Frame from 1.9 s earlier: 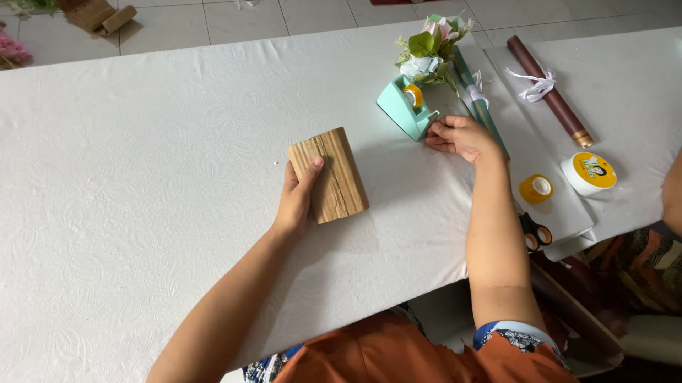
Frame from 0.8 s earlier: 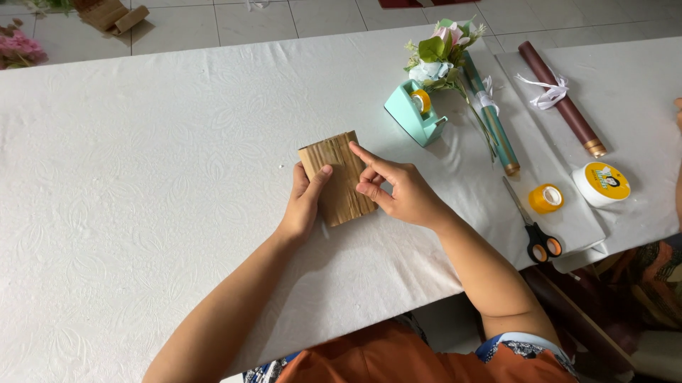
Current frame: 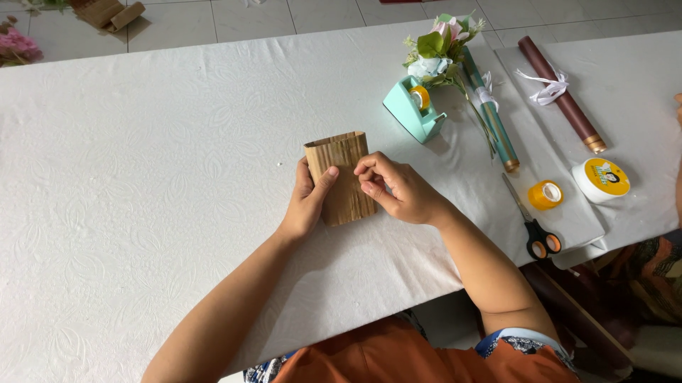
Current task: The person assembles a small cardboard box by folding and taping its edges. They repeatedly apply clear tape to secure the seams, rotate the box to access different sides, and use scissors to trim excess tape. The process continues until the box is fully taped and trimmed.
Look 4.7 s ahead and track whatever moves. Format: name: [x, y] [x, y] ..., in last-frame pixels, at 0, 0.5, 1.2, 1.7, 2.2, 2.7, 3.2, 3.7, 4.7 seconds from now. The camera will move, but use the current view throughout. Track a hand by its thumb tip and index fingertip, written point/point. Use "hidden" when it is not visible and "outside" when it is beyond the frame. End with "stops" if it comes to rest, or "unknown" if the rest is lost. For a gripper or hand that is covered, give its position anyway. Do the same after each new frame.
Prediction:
brown cardboard box sleeve: [341, 179] [341, 178] [337, 176] [343, 177] [341, 181] [339, 178] [324, 167] [326, 169] [330, 168]
left hand: [334, 170]/[325, 153] [352, 182]/[323, 154] [342, 177]/[318, 155] [348, 180]/[322, 155] [350, 175]/[332, 157] [346, 171]/[329, 157] [328, 157]/[311, 148] [334, 167]/[299, 154] [334, 175]/[307, 152]
right hand: [366, 184]/[358, 175] [362, 187]/[358, 181] [355, 176]/[367, 131] [394, 132]/[386, 112] [430, 105]/[427, 120] [444, 103]/[437, 109] [454, 130]/[455, 141] [440, 129]/[439, 141] [356, 186]/[363, 203]

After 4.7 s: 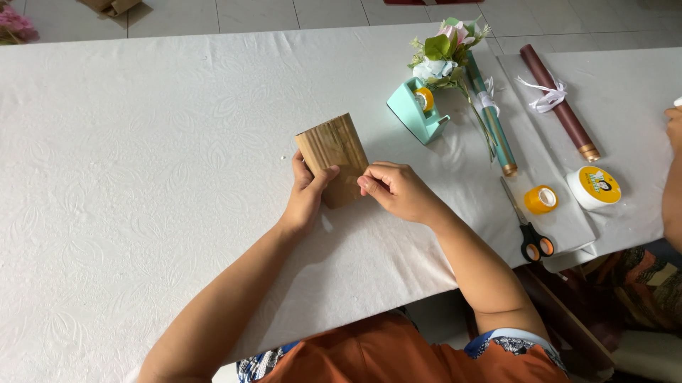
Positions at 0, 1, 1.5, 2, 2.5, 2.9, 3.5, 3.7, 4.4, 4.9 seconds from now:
brown cardboard box sleeve: [335, 161] [332, 158] [332, 151] [327, 153] [329, 153] [331, 157] [334, 160] [337, 159] [352, 175] [345, 166]
left hand: [339, 167]/[312, 144] [354, 180]/[309, 144] [353, 182]/[313, 141] [340, 175]/[306, 143] [343, 174]/[309, 141] [351, 178]/[315, 146] [354, 172]/[326, 151] [352, 170]/[324, 152] [360, 174]/[333, 154] [352, 164]/[328, 149]
right hand: [361, 180]/[366, 197] [363, 177]/[366, 193] [364, 177]/[373, 186] [363, 169]/[386, 183] [356, 178]/[351, 153] [353, 184]/[351, 152] [363, 181]/[367, 123] [364, 208]/[343, 157] [367, 166]/[364, 164] [432, 107]/[437, 106]

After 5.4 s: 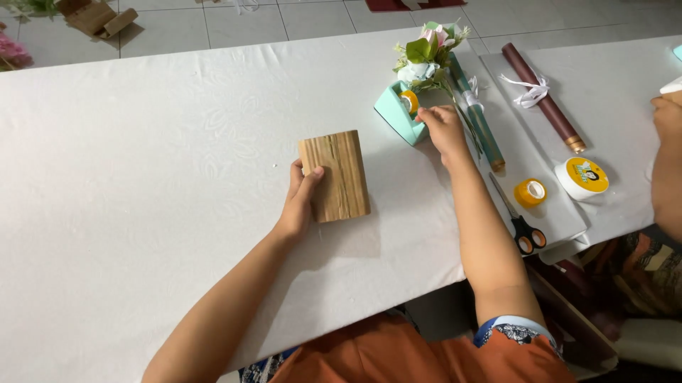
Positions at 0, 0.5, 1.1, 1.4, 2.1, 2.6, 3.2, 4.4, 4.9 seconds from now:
brown cardboard box sleeve: [335, 177] [343, 170] [337, 168] [333, 167] [344, 159] [344, 161] [351, 173] [355, 180] [350, 167]
left hand: [324, 167]/[320, 155] [328, 181]/[298, 150] [329, 179]/[292, 154] [325, 169]/[295, 154] [318, 180]/[309, 157] [318, 181]/[314, 158] [327, 188]/[300, 148] [329, 181]/[317, 160] [339, 188]/[316, 165]
right hand: [418, 110]/[418, 119] [437, 103]/[435, 110] [448, 120]/[445, 129] [439, 126]/[441, 137] [432, 130]/[434, 141] [433, 136]/[435, 145] [362, 166]/[356, 177] [343, 188]/[341, 198] [348, 188]/[353, 196]

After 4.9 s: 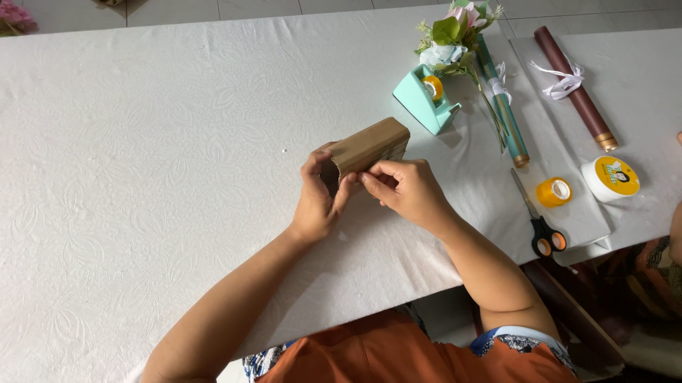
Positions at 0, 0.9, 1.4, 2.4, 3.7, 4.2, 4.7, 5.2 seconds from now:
brown cardboard box sleeve: [365, 155] [353, 159] [357, 161] [367, 177] [362, 173] [360, 183] [355, 179] [357, 168]
left hand: [352, 176]/[329, 151] [343, 168]/[315, 148] [352, 166]/[317, 140] [367, 187]/[342, 149] [337, 157]/[330, 150] [331, 160]/[336, 154] [340, 162]/[332, 158] [353, 172]/[334, 165]
right hand: [362, 177]/[366, 186] [351, 171]/[392, 110] [458, 85]/[447, 93] [463, 96]/[463, 102] [480, 127]/[481, 141] [378, 164]/[383, 176] [365, 174]/[367, 186] [374, 177]/[376, 185]

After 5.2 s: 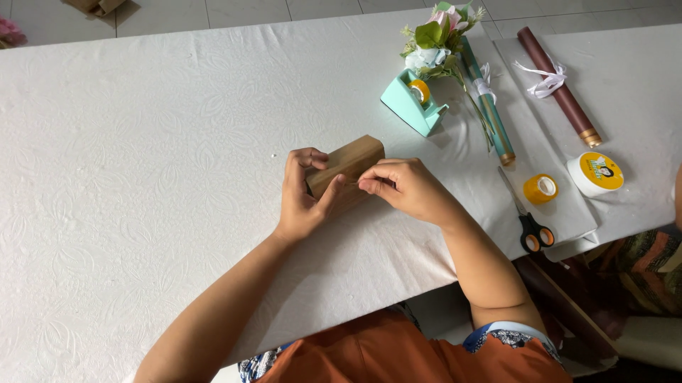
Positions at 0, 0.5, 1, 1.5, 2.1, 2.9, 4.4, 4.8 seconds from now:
brown cardboard box sleeve: [345, 171] [350, 166] [342, 173] [337, 175] [336, 176] [359, 194] [361, 192] [355, 185]
left hand: [341, 176]/[322, 169] [350, 188]/[338, 190] [325, 176]/[299, 166] [335, 170]/[294, 154] [335, 170]/[291, 154] [354, 194]/[332, 164] [358, 203]/[335, 167] [349, 190]/[330, 162]
right hand: [361, 180]/[364, 188] [364, 178]/[367, 180] [354, 175]/[358, 125] [345, 172]/[349, 143] [344, 173]/[350, 148] [436, 89]/[432, 107] [462, 110]/[462, 122] [447, 120]/[444, 127]

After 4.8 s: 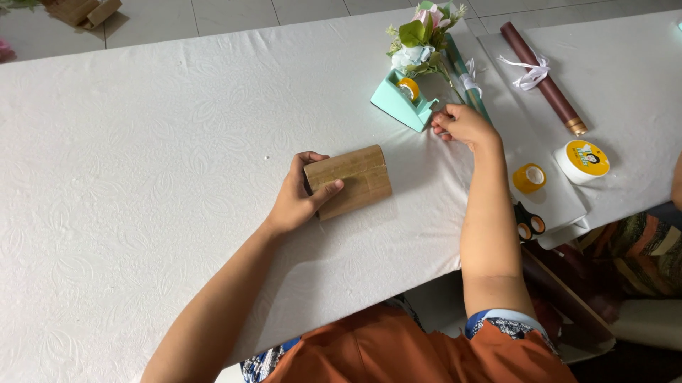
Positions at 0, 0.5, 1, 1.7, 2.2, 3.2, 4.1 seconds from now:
brown cardboard box sleeve: [348, 182] [345, 180] [340, 167] [342, 167] [344, 166] [335, 168] [322, 168]
left hand: [343, 187]/[323, 161] [342, 186]/[321, 159] [340, 177]/[307, 149] [341, 180]/[310, 153] [342, 179]/[311, 155] [318, 161]/[297, 144] [307, 152]/[307, 137]
right hand: [437, 116]/[434, 124] [398, 158]/[405, 168] [363, 152]/[366, 161] [357, 156]/[374, 163] [361, 153]/[397, 167] [350, 155]/[351, 137] [421, 93]/[422, 104]

